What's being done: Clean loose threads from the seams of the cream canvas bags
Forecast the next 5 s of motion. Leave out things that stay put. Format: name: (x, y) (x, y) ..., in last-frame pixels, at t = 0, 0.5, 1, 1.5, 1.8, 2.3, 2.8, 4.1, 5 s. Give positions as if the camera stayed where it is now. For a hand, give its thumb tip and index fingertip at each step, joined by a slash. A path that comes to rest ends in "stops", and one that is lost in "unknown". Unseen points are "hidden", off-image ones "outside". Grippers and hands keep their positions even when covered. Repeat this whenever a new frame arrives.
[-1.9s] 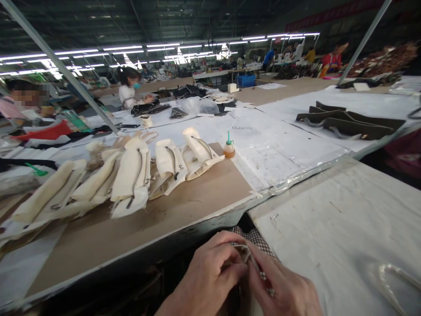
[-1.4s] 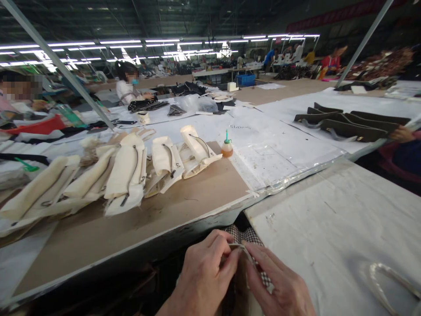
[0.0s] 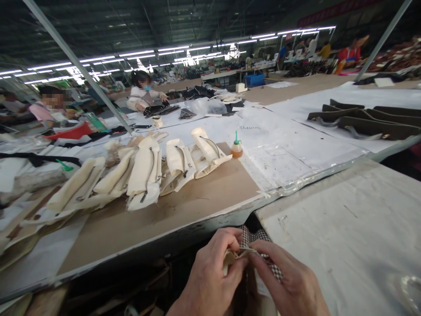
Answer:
left hand: (238, 259)/(240, 259) (235, 260)/(244, 262) (237, 256)/(238, 266) (237, 254)/(235, 265) (239, 259)/(238, 259) (239, 255)/(239, 259) (232, 251)/(237, 255) (242, 246)/(244, 248) (241, 246)/(243, 250)
right hand: (257, 257)/(248, 251) (259, 258)/(251, 253) (260, 257)/(254, 246) (260, 258)/(250, 252) (256, 258)/(249, 254) (257, 256)/(249, 247) (258, 253)/(253, 240) (258, 239)/(252, 243) (265, 244)/(261, 255)

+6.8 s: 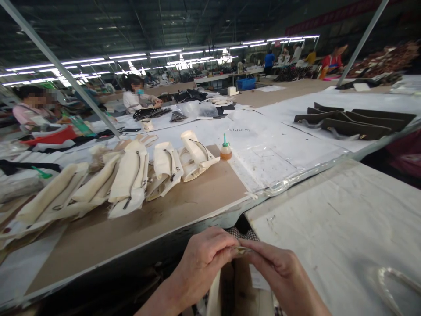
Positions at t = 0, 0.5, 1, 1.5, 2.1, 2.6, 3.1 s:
cream canvas bag: (238, 284) (241, 280) (236, 280) (234, 281) (236, 285) (243, 283) (241, 296)
right hand: (247, 253)/(235, 244) (247, 249)/(235, 244) (244, 258)/(238, 252) (243, 254)/(239, 259) (250, 260)/(243, 249) (255, 253)/(245, 250) (253, 259)/(247, 261)

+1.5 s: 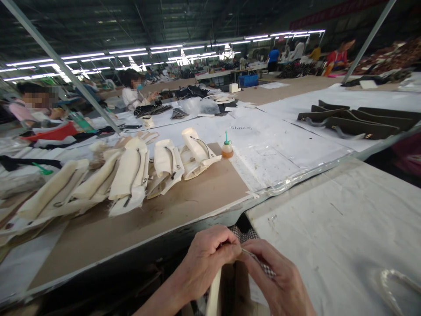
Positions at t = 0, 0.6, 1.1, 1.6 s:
cream canvas bag: (236, 284) (237, 287) (245, 286) (243, 298)
left hand: (239, 249)/(238, 259) (243, 252)/(243, 258) (249, 249)/(248, 258) (240, 258)/(245, 266)
right hand: (245, 256)/(240, 260) (251, 262)/(245, 250) (257, 255)/(246, 251) (255, 261)/(248, 262)

